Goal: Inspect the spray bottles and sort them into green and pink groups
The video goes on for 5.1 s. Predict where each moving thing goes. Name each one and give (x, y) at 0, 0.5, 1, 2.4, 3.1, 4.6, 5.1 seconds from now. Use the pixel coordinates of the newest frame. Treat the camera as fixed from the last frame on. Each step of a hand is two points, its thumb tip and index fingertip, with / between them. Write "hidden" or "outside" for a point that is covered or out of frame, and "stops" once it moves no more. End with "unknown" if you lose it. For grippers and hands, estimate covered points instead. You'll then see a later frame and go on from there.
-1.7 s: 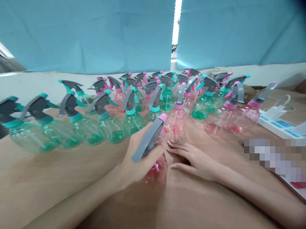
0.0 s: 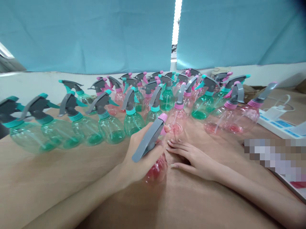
pink spray bottle with grey trigger: (154, 156) (154, 157) (154, 157) (220, 140) (202, 115) (199, 111) (199, 111)
right hand: (173, 168)/(166, 148) (173, 168)/(166, 148) (173, 168)/(166, 149) (204, 154)/(210, 125) (199, 124)/(202, 116) (219, 114)/(226, 102) (221, 121)/(228, 111)

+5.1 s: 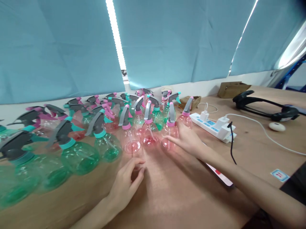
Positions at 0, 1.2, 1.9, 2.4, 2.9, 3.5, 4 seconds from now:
pink spray bottle with grey trigger: (170, 131) (80, 204) (77, 207) (72, 210) (76, 206) (80, 201) (80, 201)
left hand: (142, 170)/(145, 165) (92, 178)/(100, 164) (89, 185)/(93, 181) (86, 187)/(91, 185) unknown
right hand: (166, 136)/(171, 126) (110, 216)/(114, 179) (129, 195)/(126, 173) (130, 193)/(126, 173) (131, 191)/(125, 174) stops

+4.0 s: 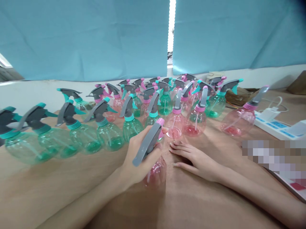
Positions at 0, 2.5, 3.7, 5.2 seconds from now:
left hand: (159, 145)/(165, 139) (156, 148)/(161, 145) stops

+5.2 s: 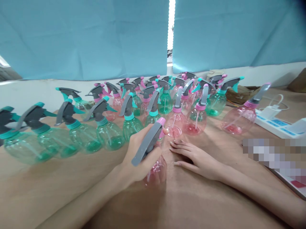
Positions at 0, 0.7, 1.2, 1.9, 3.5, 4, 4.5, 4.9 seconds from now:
left hand: (158, 148)/(160, 144) (158, 149)/(157, 148) (157, 146)/(159, 144) (160, 145)/(163, 140) (157, 147)/(164, 139) (157, 148)/(158, 146) unknown

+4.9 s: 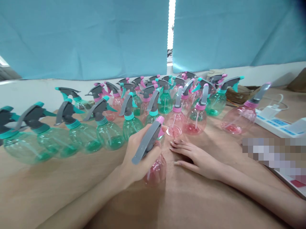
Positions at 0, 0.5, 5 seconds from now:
pink spray bottle with grey trigger: (153, 158) (153, 158) (224, 141)
left hand: (158, 145)/(162, 140) (158, 148)/(165, 137) (236, 131)/(237, 112)

